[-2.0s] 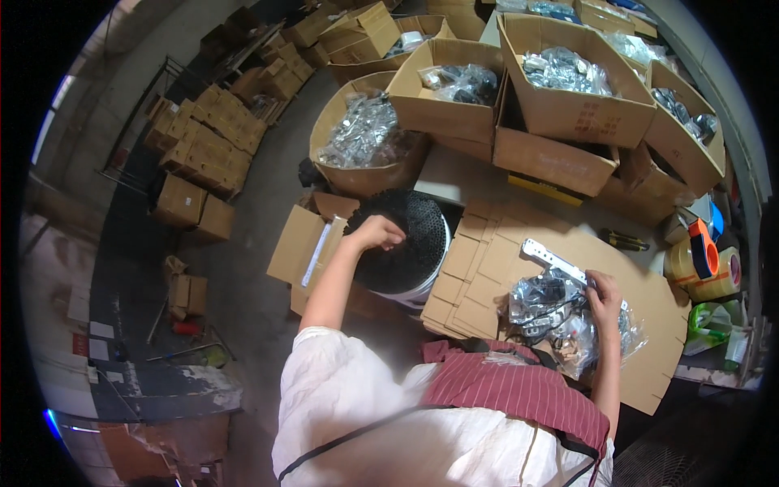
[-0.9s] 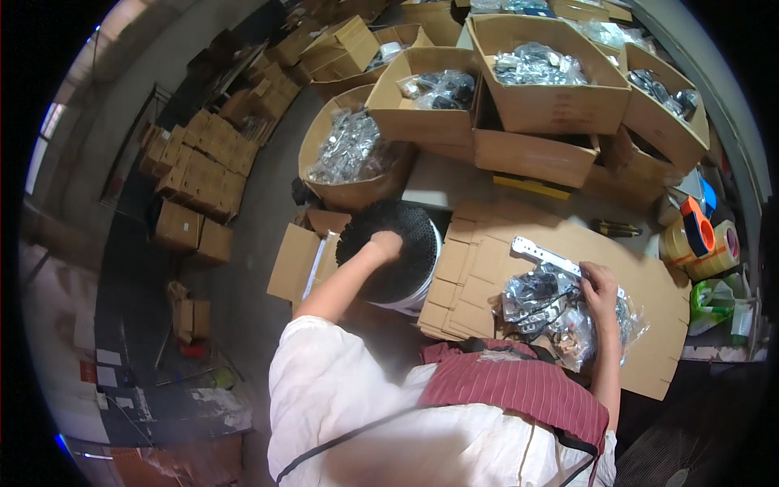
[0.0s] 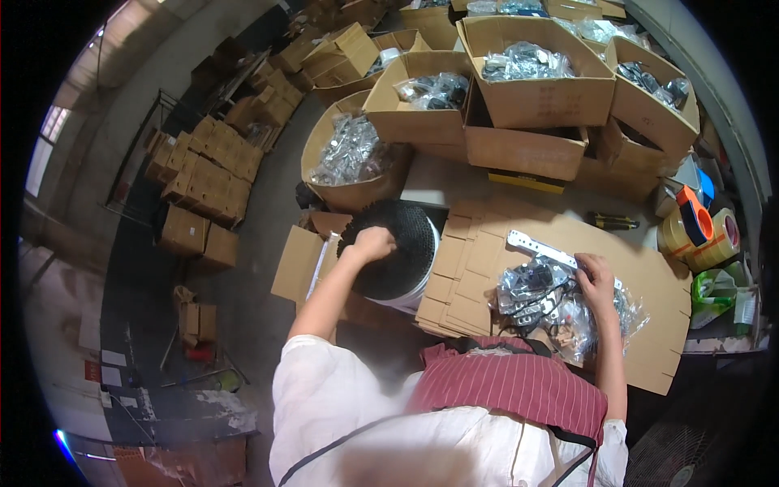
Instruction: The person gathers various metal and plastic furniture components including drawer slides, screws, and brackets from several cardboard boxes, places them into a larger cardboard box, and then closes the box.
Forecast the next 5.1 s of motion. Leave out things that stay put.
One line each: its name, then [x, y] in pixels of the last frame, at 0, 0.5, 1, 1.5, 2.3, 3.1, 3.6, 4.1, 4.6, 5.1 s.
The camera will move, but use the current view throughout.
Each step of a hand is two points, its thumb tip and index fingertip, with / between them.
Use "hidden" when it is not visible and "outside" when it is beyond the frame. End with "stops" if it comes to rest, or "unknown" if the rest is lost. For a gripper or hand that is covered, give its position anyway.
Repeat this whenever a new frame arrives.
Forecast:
bundle of black rods: hidden hidden hidden hidden hidden [369, 241] [296, 194] [485, 227] [560, 260] [558, 257]
left hand: [392, 248]/[390, 245] [394, 246]/[395, 242] [398, 244]/[395, 244] [395, 242]/[395, 239] [395, 248]/[393, 252] [376, 241]/[370, 248] [248, 178]/[246, 179] [399, 215]/[397, 222] [502, 229]/[502, 235] [494, 258]/[499, 236]
right hand: [580, 273]/[580, 259] [583, 271]/[582, 256] [582, 274]/[583, 258] [583, 273]/[584, 256] [584, 273]/[587, 253] [584, 275]/[586, 257] [479, 245]/[474, 198] [581, 242]/[578, 232] [609, 285]/[604, 273] [614, 297]/[618, 268]

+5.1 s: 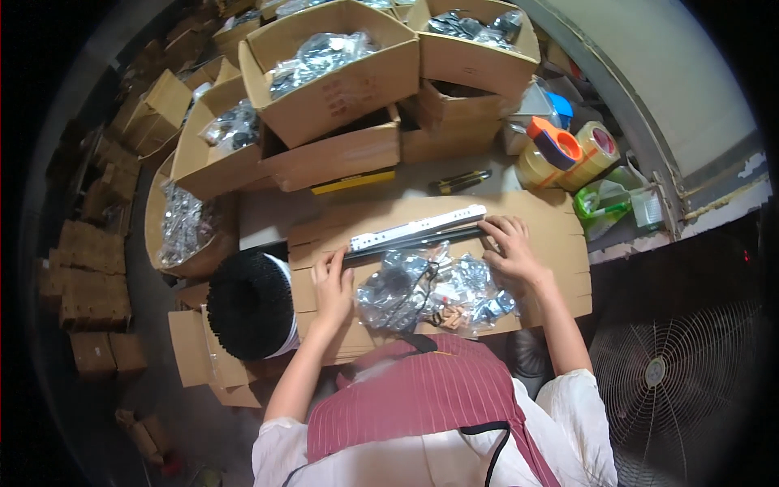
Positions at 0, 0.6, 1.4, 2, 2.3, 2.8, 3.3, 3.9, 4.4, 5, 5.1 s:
bundle of black rods: [414, 243] [432, 240] [431, 237] [425, 236] [433, 237] [427, 248] [422, 258] [426, 254] [449, 254] stops
white drawer slides: [417, 228] [417, 228] [417, 228] [417, 228] [428, 224] [427, 240] [418, 252] [427, 243] [425, 246] [425, 245] [416, 248]
left hand: [349, 272]/[345, 250] [349, 266]/[343, 247] [350, 266]/[341, 247] [367, 262]/[360, 226] [369, 248]/[367, 229] [366, 256]/[367, 239] [357, 270]/[362, 253] [343, 257]/[345, 241] [349, 260]/[357, 241] [357, 278]/[348, 260] [361, 264]/[349, 244]
right hand: [491, 255]/[483, 226] [515, 246]/[517, 233] [519, 245]/[519, 227] [498, 241]/[495, 219] [482, 236]/[496, 207] [476, 249]/[480, 229] [480, 249]/[478, 239] [494, 243]/[490, 232] [497, 249]/[490, 236] [492, 251]/[486, 239] [479, 252]/[474, 238]

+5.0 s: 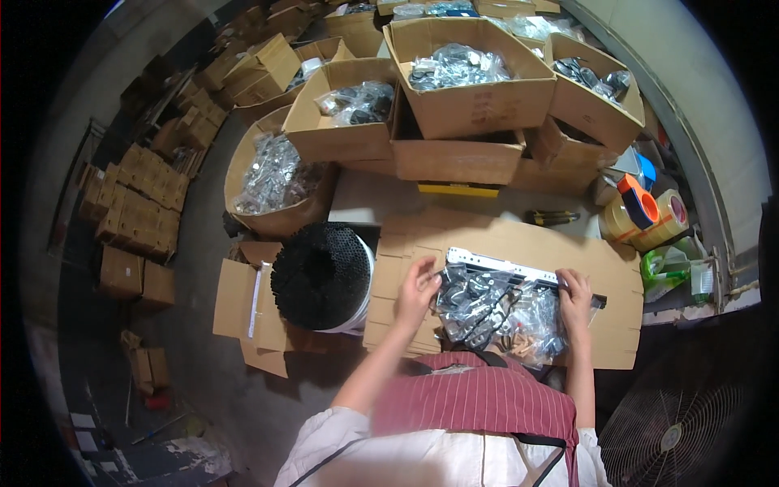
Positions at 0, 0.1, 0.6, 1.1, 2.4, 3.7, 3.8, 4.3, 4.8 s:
bag of black casters: hidden hidden [450, 289] [437, 287] [580, 321] [608, 306] [604, 307] stops
bag of black casters: hidden hidden hidden hidden hidden [472, 290] [472, 290] [472, 290] [453, 293]
bag of metal brackets: hidden hidden hidden hidden [516, 322] [474, 323] stops
left hand: [439, 278]/[433, 260] [447, 266]/[440, 245] [449, 281]/[444, 269] [437, 300]/[424, 279] [508, 294]/[512, 291] [432, 278]/[414, 254] [431, 286]/[425, 264] [431, 280]/[436, 261] [455, 295]/[438, 277]
right hand: [563, 287]/[561, 274] [553, 284]/[551, 270] [543, 284]/[542, 271] [544, 285]/[541, 266] [584, 312]/[572, 307] [622, 281]/[625, 290] [618, 280]/[619, 290] [616, 278]/[614, 288] [600, 275]/[609, 273]

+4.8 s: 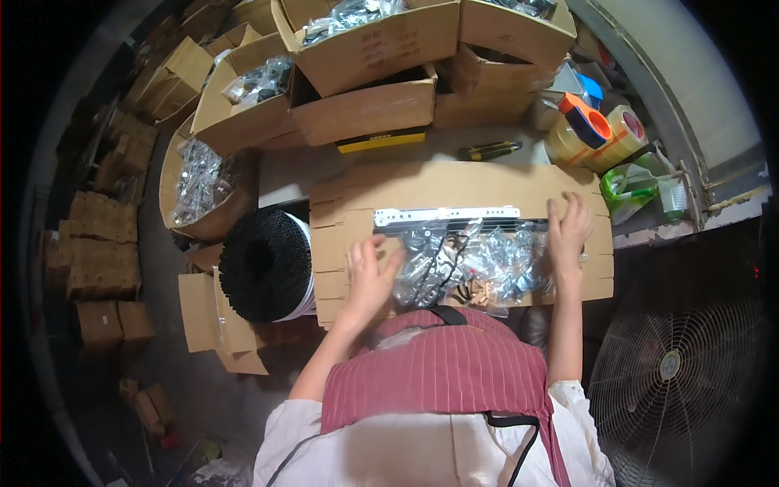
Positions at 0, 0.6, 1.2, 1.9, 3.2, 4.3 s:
bag of black casters: [562, 241] [538, 232] stops
bag of black casters: [396, 252] [406, 225] [606, 207] [584, 235] [546, 235] [565, 238]
bag of metal brackets: [420, 278] [420, 278] [413, 274] [401, 261] stops
bag of screws and dowels: [505, 268] [505, 268] [505, 268] [520, 272] [489, 260] [493, 266]
left hand: [398, 253]/[377, 238] [402, 243]/[385, 242] [396, 260]/[401, 256] [517, 276]/[526, 247] [507, 297]/[523, 283] [385, 275]/[378, 269]
right hand: [555, 204]/[565, 200] [462, 236]/[460, 217] [619, 213]/[612, 207] [608, 216]/[590, 212] [547, 223]/[562, 205] [444, 287]/[433, 272]

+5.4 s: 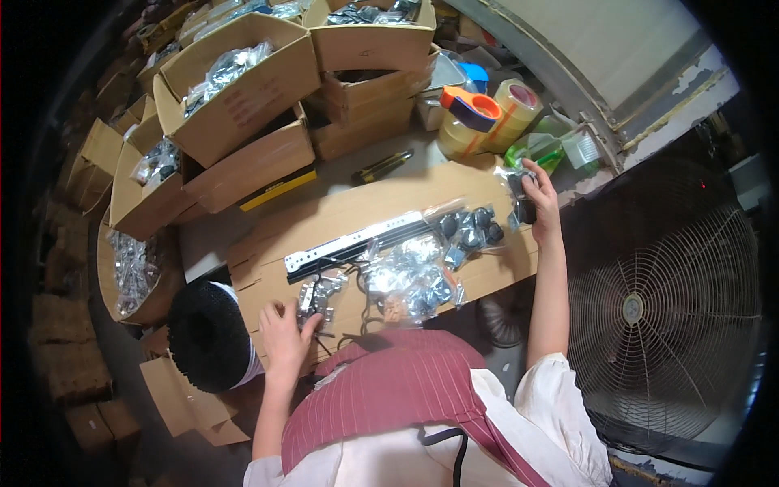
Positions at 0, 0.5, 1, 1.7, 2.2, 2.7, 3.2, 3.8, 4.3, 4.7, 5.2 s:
bag of black casters: [521, 195] [501, 205] [494, 207] [494, 207] [496, 207] [502, 211] stops
right hand: [525, 178]/[521, 163] [509, 195]/[512, 184] [473, 219]/[486, 195] [468, 219]/[488, 196] [493, 205]/[499, 191] [485, 211]/[506, 193] [444, 218]/[470, 185] [400, 228]/[398, 213] [377, 310]/[368, 305] [382, 309]/[373, 305] [402, 299]/[389, 272]

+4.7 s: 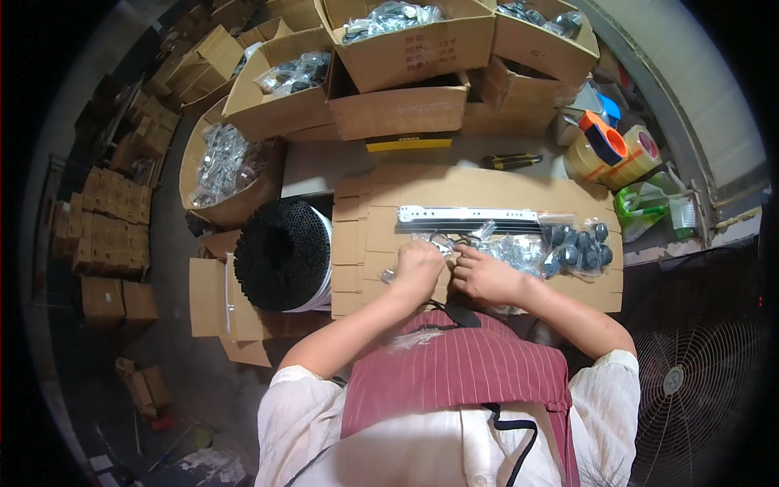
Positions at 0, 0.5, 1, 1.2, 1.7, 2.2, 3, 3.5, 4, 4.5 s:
black wire hooks: [448, 268] [448, 268] [465, 277] [464, 281] [464, 281] [417, 291] [425, 264] [412, 235] [368, 234] [345, 268]
left hand: [429, 265]/[423, 256] [409, 244]/[408, 235] [463, 300]/[455, 273] [455, 302]/[451, 280] [467, 314]/[456, 291] [432, 283]/[426, 288] [417, 236]/[418, 264] [423, 215]/[440, 235] [372, 209]/[392, 227] [356, 261]/[368, 263]
right hand: [470, 289]/[463, 282] [500, 283]/[500, 254] [496, 298]/[494, 281] [495, 297]/[492, 279] [492, 296]/[492, 278] [490, 296]/[489, 279] [476, 247]/[472, 228] [551, 215]/[532, 208] [446, 227]/[448, 212] [417, 277]/[423, 265]

